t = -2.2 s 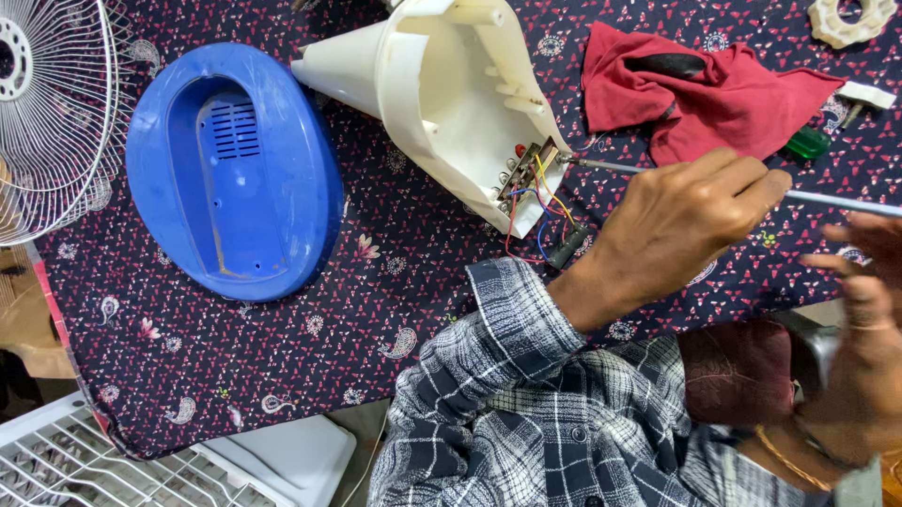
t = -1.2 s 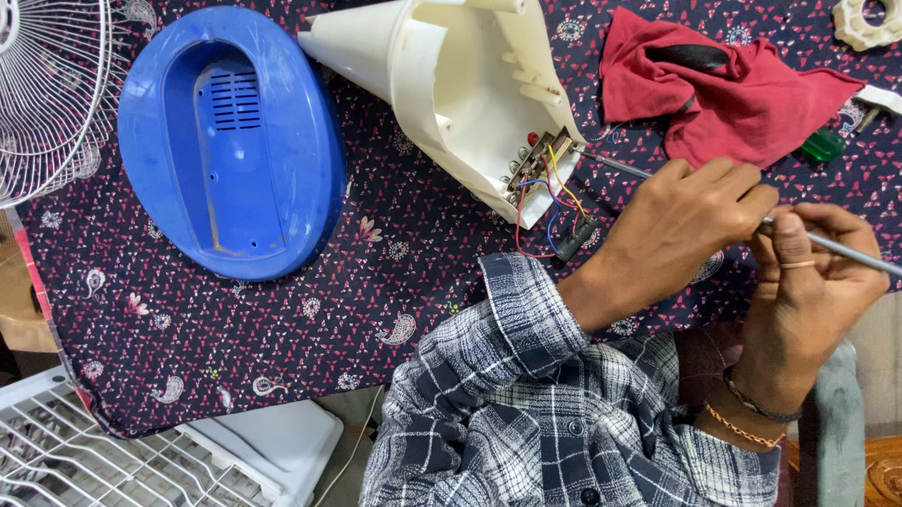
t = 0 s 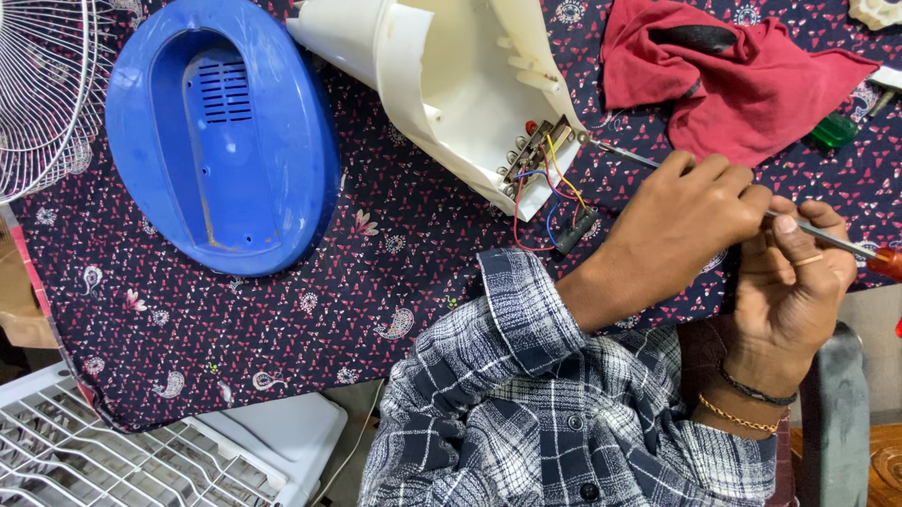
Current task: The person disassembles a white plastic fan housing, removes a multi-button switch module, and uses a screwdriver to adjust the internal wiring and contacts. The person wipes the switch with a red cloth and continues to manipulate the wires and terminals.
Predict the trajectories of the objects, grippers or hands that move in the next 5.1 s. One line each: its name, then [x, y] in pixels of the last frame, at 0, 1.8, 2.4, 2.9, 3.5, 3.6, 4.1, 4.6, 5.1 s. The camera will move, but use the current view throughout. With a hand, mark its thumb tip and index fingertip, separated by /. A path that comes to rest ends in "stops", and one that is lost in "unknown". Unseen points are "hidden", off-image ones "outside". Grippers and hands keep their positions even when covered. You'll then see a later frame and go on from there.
long metal screwdriver shaft: [730, 197] [896, 287] [884, 300] [877, 303] [856, 300] [856, 302] [849, 301] [817, 253] [702, 271]
red T-shaped screwdriver handle: [888, 263] hidden hidden hidden hidden hidden hidden hidden outside
left hand: [739, 217]/[747, 203] outside unknown
right hand: [788, 224]/[810, 206] outside outside outside outside outside outside outside [714, 266]/[753, 280]

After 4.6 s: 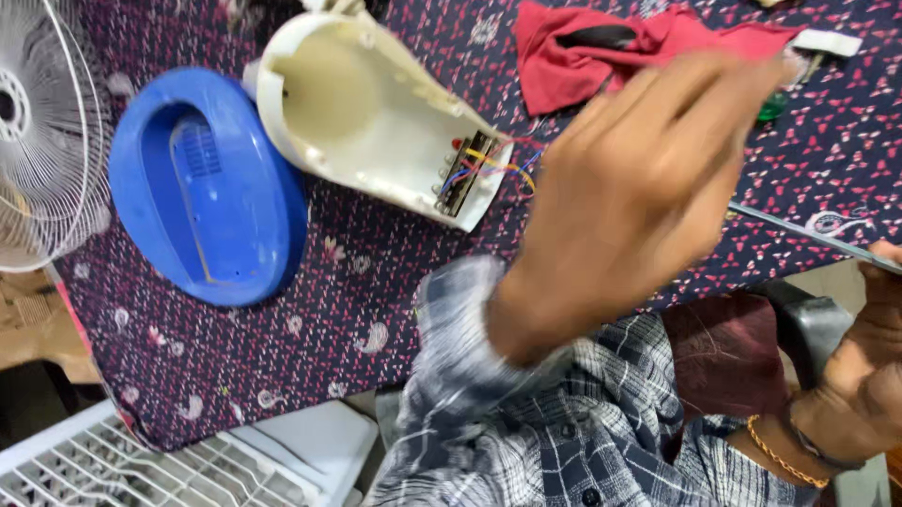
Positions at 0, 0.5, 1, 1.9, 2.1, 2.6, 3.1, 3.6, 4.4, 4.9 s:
long metal screwdriver shaft: [768, 218] [594, 261] [590, 267] [585, 275] [580, 276] [541, 277] [557, 276] [549, 265] [552, 216] [549, 204]
red T-shaped screwdriver handle: hidden [663, 297] [635, 314] [597, 336] [600, 353] [504, 354] [498, 371] [480, 359] [415, 292] [486, 357]
left hand: [685, 196]/[712, 178] [306, 230]/[308, 215] [330, 216]/[324, 198] [342, 217]/[338, 201] [346, 218]/[340, 200] [520, 271]/[522, 245] [519, 271]/[521, 245] [513, 267]/[521, 239] [528, 224]/[524, 199] [502, 213]/[511, 185]
right hand: outside/[883, 280] [602, 255]/[639, 264] [602, 263]/[639, 276] [605, 268]/[640, 287] [603, 275]/[636, 292] [559, 298]/[592, 283] [569, 277]/[594, 277] [585, 269]/[602, 277] [555, 219]/[589, 211] [555, 196]/[586, 195]

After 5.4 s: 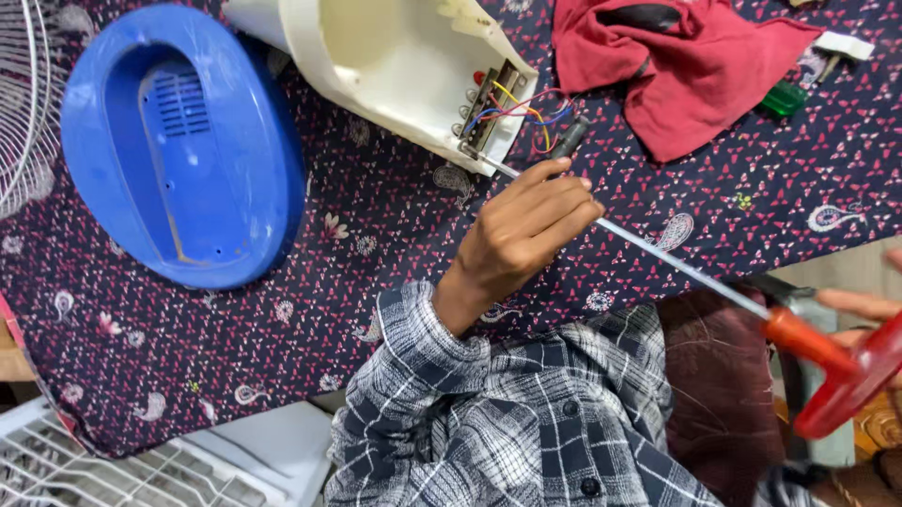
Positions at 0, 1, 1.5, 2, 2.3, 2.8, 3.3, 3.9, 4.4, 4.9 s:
white plastic fan housing: [395, 63] [387, 39] [379, 12] [379, 12] [379, 12] [379, 12] [379, 12] [405, 23] stops
long metal screwdriver shaft: [620, 232] [611, 240] [594, 250] [676, 235] [652, 246] [591, 227] [591, 236] [619, 203] [635, 191] [649, 207]
red T-shaped screwdriver handle: [839, 369] [820, 413] [809, 387] [738, 115] outside outside stops
right hand: [829, 333]/[825, 266] [768, 354]/[770, 308] [748, 340]/[744, 310] [789, 79]/[810, 43] outside [697, 293]/[665, 282] [674, 304]/[662, 287] [696, 259]/[698, 228] [718, 247]/[733, 214] [701, 263]/[701, 238]

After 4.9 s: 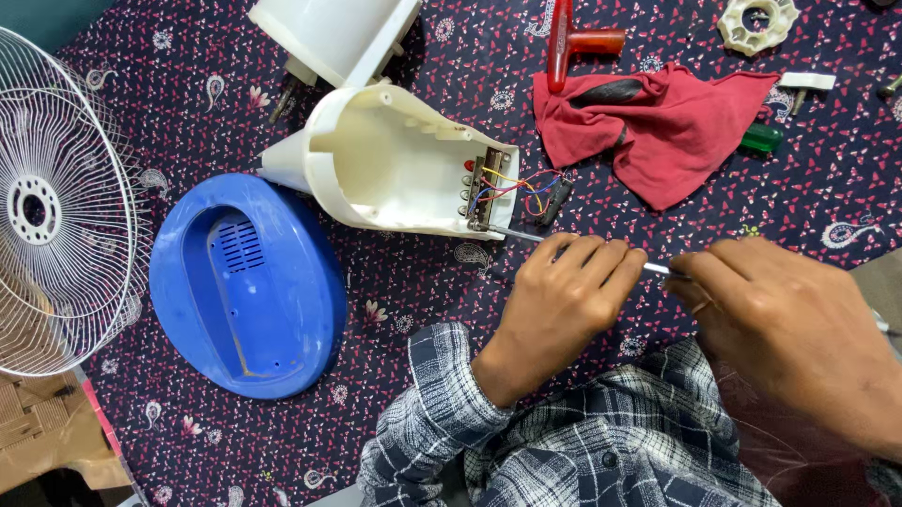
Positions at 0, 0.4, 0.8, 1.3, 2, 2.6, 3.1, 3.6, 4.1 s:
long metal screwdriver shaft: [627, 262] [611, 264] [608, 267] [588, 263] [586, 269] [590, 269] [582, 276] [591, 284] [600, 290]
left hand: [623, 280]/[636, 248] [612, 278]/[627, 243] [613, 289]/[616, 268] [618, 298]/[622, 269] [616, 303]/[617, 288] [615, 301]/[617, 284] [591, 288]/[604, 258] [473, 221]/[475, 227] [485, 240]/[487, 244]
right hand: [693, 303]/[688, 280] [674, 306]/[664, 280] [658, 310]/[650, 282] [650, 308]/[648, 281] [644, 313]/[639, 294] [636, 313]/[632, 302] [631, 310]/[623, 302] [632, 315]/[625, 306] [635, 317]/[627, 306]

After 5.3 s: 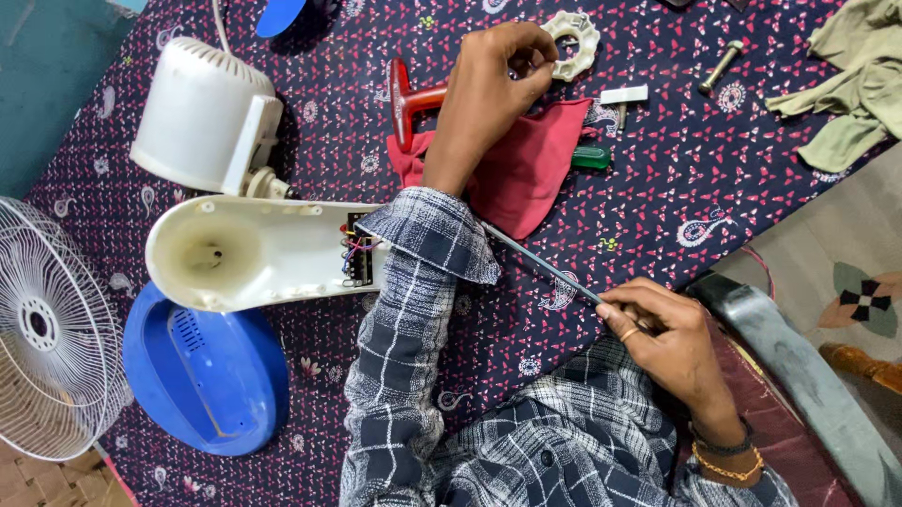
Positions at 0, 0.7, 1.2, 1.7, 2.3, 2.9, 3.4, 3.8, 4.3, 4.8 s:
white plastic fan housing: [264, 253] [264, 253] [264, 253] [255, 282] [254, 292] [244, 297] [261, 306] [256, 309] [136, 280] [60, 344]
multi-button switch module with wires: [355, 249] [355, 249] [355, 249] [355, 249] [358, 285] [363, 281] [385, 300] [422, 202] [420, 211] [395, 220]
long metal screwdriver shaft: [557, 273] [555, 253] [508, 287] [433, 264] [300, 209] stops
left hand: [547, 66]/[548, 52] [558, 67]/[557, 54] [349, 310]/[337, 303] [292, 351]/[222, 356] [303, 345]/[225, 344] [301, 340]/[300, 331] [325, 334]/[320, 322] [319, 337]/[303, 321] [179, 305]/[147, 278] [212, 326]/[125, 352]
right hand: [604, 312]/[605, 298] [605, 299]/[601, 293] [571, 316]/[573, 302] [497, 291]/[506, 276] [316, 347]/[271, 343] [318, 338]/[284, 336] [325, 363]/[290, 341] [338, 267]/[335, 238] [345, 265]/[336, 231] [350, 294]/[339, 256]

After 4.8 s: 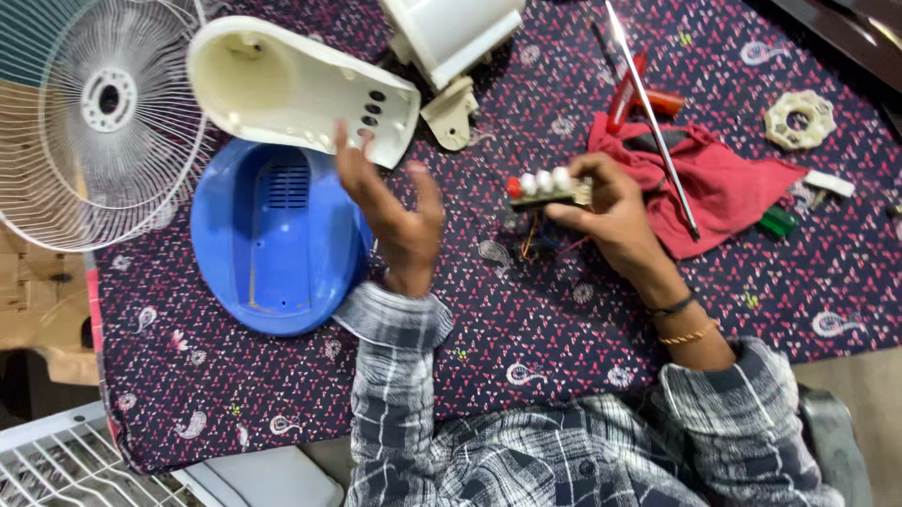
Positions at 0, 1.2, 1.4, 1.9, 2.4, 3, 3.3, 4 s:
multi-button switch module with wires: [548, 189] [383, 177] [503, 202] [531, 216] [524, 230] [520, 238] [515, 239] [484, 253]
red cloth: [698, 180] [692, 166] [650, 182] [673, 156] [645, 185] [632, 219] [594, 221] [772, 225]
left hand: [407, 171]/[346, 141] [399, 195]/[376, 176] [504, 208]/[482, 195] [520, 245]/[514, 195] [521, 251]/[512, 189] [522, 257]/[511, 191] [523, 251]/[507, 189] [460, 246]/[490, 238]
right hand: [551, 216]/[561, 180] [631, 181]/[641, 161] [696, 148]/[698, 147] [703, 126]/[701, 140] [582, 222]/[599, 191] [658, 216]/[647, 242] [535, 239]/[533, 206] [823, 257]/[829, 230]

